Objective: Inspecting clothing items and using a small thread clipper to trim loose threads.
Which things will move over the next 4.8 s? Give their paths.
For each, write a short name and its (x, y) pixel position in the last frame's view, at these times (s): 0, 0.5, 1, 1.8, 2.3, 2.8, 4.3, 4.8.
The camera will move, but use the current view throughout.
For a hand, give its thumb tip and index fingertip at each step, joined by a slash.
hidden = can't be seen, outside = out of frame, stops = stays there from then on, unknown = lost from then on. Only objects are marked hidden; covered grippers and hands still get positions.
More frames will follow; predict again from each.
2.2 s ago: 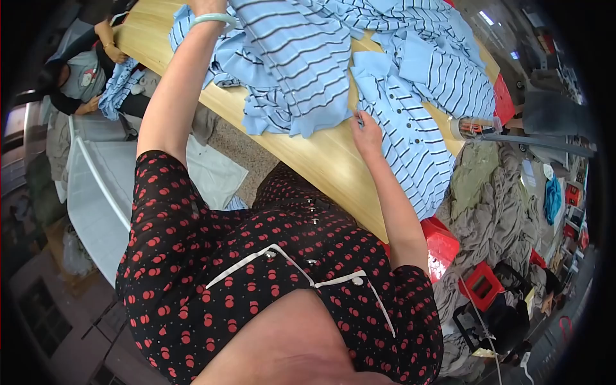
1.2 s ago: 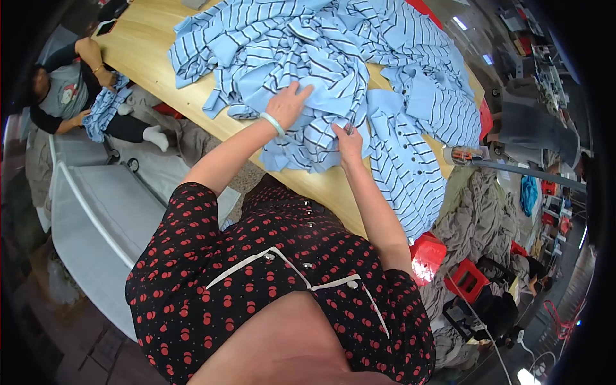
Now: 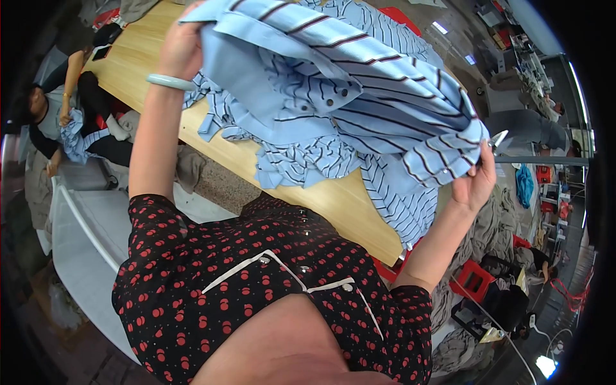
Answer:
small metal thread clipper: (495, 142) (470, 137) (419, 136) (407, 104) (342, 140) (336, 131) (355, 139) (339, 140)
light blue striped polo shirt: (337, 87) (344, 106) (327, 125) (315, 125) stops
left hand: (199, 15)/(212, 4) outside (323, 133)/(323, 115) (297, 139)/(296, 138) (317, 126)/(322, 128) (323, 126)/(328, 130) (318, 124)/(319, 129) (324, 128)/(324, 133)
right hand: (485, 145)/(482, 137) (458, 145)/(450, 130) (407, 138)/(405, 138) (393, 101)/(393, 102) (340, 145)/(347, 135) (334, 139)/(340, 130) (345, 137)/(355, 127) (335, 146)/(342, 136)

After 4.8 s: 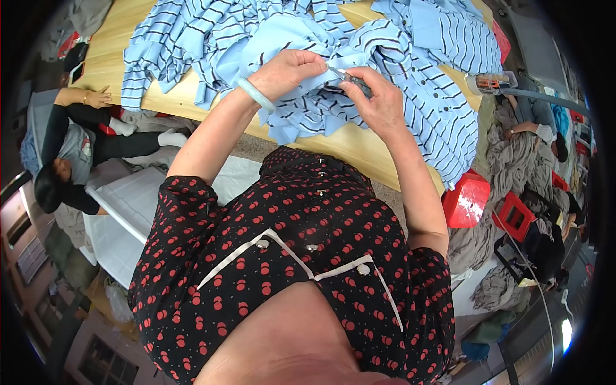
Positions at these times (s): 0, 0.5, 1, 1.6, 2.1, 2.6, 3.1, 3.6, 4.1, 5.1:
small metal thread clipper: (348, 79) (354, 73) (366, 50) (341, 63) (342, 67) (359, 44) (357, 61) (344, 61) (355, 52) (330, 50)
left hand: (326, 69)/(328, 74) (329, 68)/(333, 75) (314, 85)/(312, 77) (322, 61)/(329, 63) (323, 61)/(330, 64) (328, 79)/(321, 81) (315, 61)/(321, 65) (321, 56)/(328, 61) (323, 57)/(328, 64) (310, 49)/(312, 55)
right hand: (345, 87)/(352, 74) (341, 81)/(347, 69) (347, 57)/(355, 47) (341, 76)/(350, 61) (345, 73)/(351, 62) (339, 51)/(349, 39) (343, 66)/(353, 53) (340, 70)/(346, 58) (342, 63)/(350, 50) (331, 61)/(338, 44)

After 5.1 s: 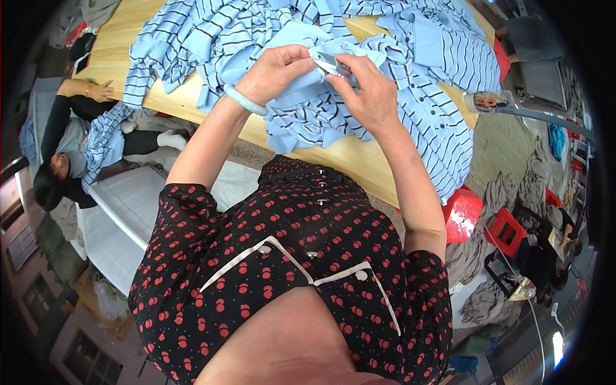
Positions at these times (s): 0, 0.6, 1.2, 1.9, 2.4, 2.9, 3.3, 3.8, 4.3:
small metal thread clipper: (333, 66) (377, 63) (390, 106) (393, 124) (373, 176) (393, 177) (370, 197) (400, 285) (396, 322)
light blue striped polo shirt: (313, 71) (319, 77) (313, 80) (330, 90) (348, 138) (355, 181) (361, 147) (371, 180) (366, 166)
left hand: (314, 64)/(315, 70) (282, 51)/(285, 42) (292, 84)/(292, 82) (375, 147)/(361, 123) (342, 182)/(345, 174) (372, 204)/(352, 206) (318, 178)/(314, 174) (309, 142)/(311, 122) (313, 13)/(354, 18)
right hand: (333, 78)/(341, 61) (364, 66)/(375, 58) (380, 104)/(384, 109) (375, 132)/(377, 130) (365, 184)/(376, 155) (393, 175)/(389, 171) (356, 220)/(351, 210) (382, 309)/(375, 304) (382, 362)/(374, 350)

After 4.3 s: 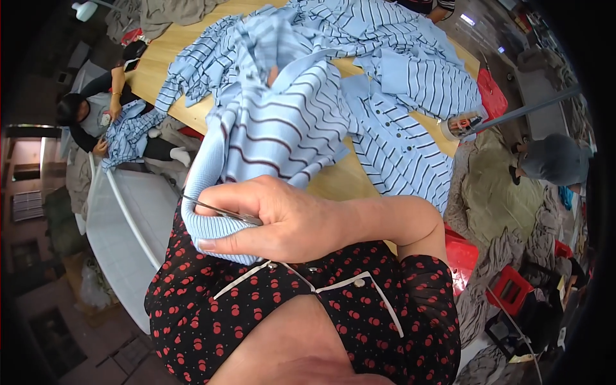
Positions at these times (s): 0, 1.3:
small metal thread clipper: (227, 212) (199, 129)
light blue striped polo shirt: (274, 135) (261, 117)
left hand: (281, 50)/(308, 50) (297, 87)/(286, 75)
right hand: (205, 262)/(204, 245) (190, 147)/(189, 145)

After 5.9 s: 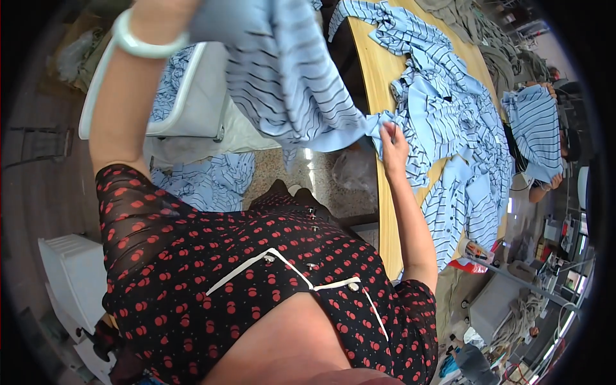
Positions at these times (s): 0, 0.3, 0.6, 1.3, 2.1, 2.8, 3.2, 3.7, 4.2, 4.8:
small metal thread clipper: (391, 135) (356, 96) hidden hidden (394, 97) hidden hidden (406, 266) (443, 228) (487, 166)
light blue striped polo shirt: (289, 82) (294, 106) (286, 97) (306, 98) (302, 127) (428, 295) (448, 344) (455, 226) (457, 200) (457, 200)
light blue striped polo shirt: (433, 120) (433, 120) (433, 120) (433, 120) (433, 120) (433, 120) (433, 120) (433, 120) (433, 120) (465, 125)
right hand: (382, 130)/(383, 124) (324, 88)/(355, 74) (341, 92)/(345, 89) (392, 83)/(394, 80) (377, 96)/(375, 103) (337, 259)/(337, 252) (349, 280)/(351, 272) (405, 262)/(407, 258) (422, 187)/(429, 184) (480, 151)/(493, 151)

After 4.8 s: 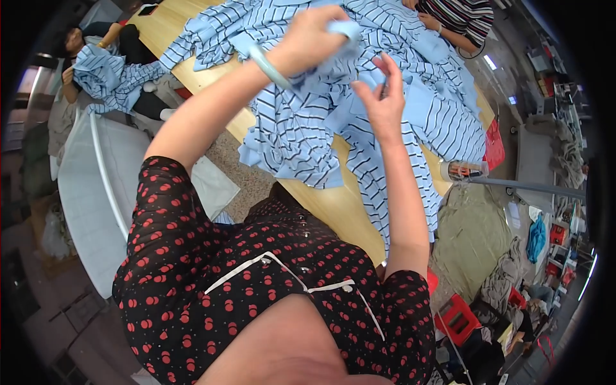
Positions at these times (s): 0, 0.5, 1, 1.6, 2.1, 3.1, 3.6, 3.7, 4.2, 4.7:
small metal thread clipper: (384, 89) (414, 96) (533, 48) hidden hidden hidden hidden hidden (380, 126) (367, 119)
light blue striped polo shirt: (318, 67) (342, 85) outside (280, 81) (287, 83) (290, 113) (288, 115) (293, 119) (300, 124) (313, 121)
left hand: (348, 32)/(348, 23) (317, 82)/(317, 62) unknown
right hand: (357, 82)/(378, 61) (389, 87)/(387, 81) (511, 22)/(508, 15) (294, 122)/(320, 71) (307, 114)/(309, 103) (325, 181)/(318, 165) (295, 131)/(315, 114) (295, 126)/(317, 109) (370, 121)/(377, 119) (349, 113)/(354, 113)

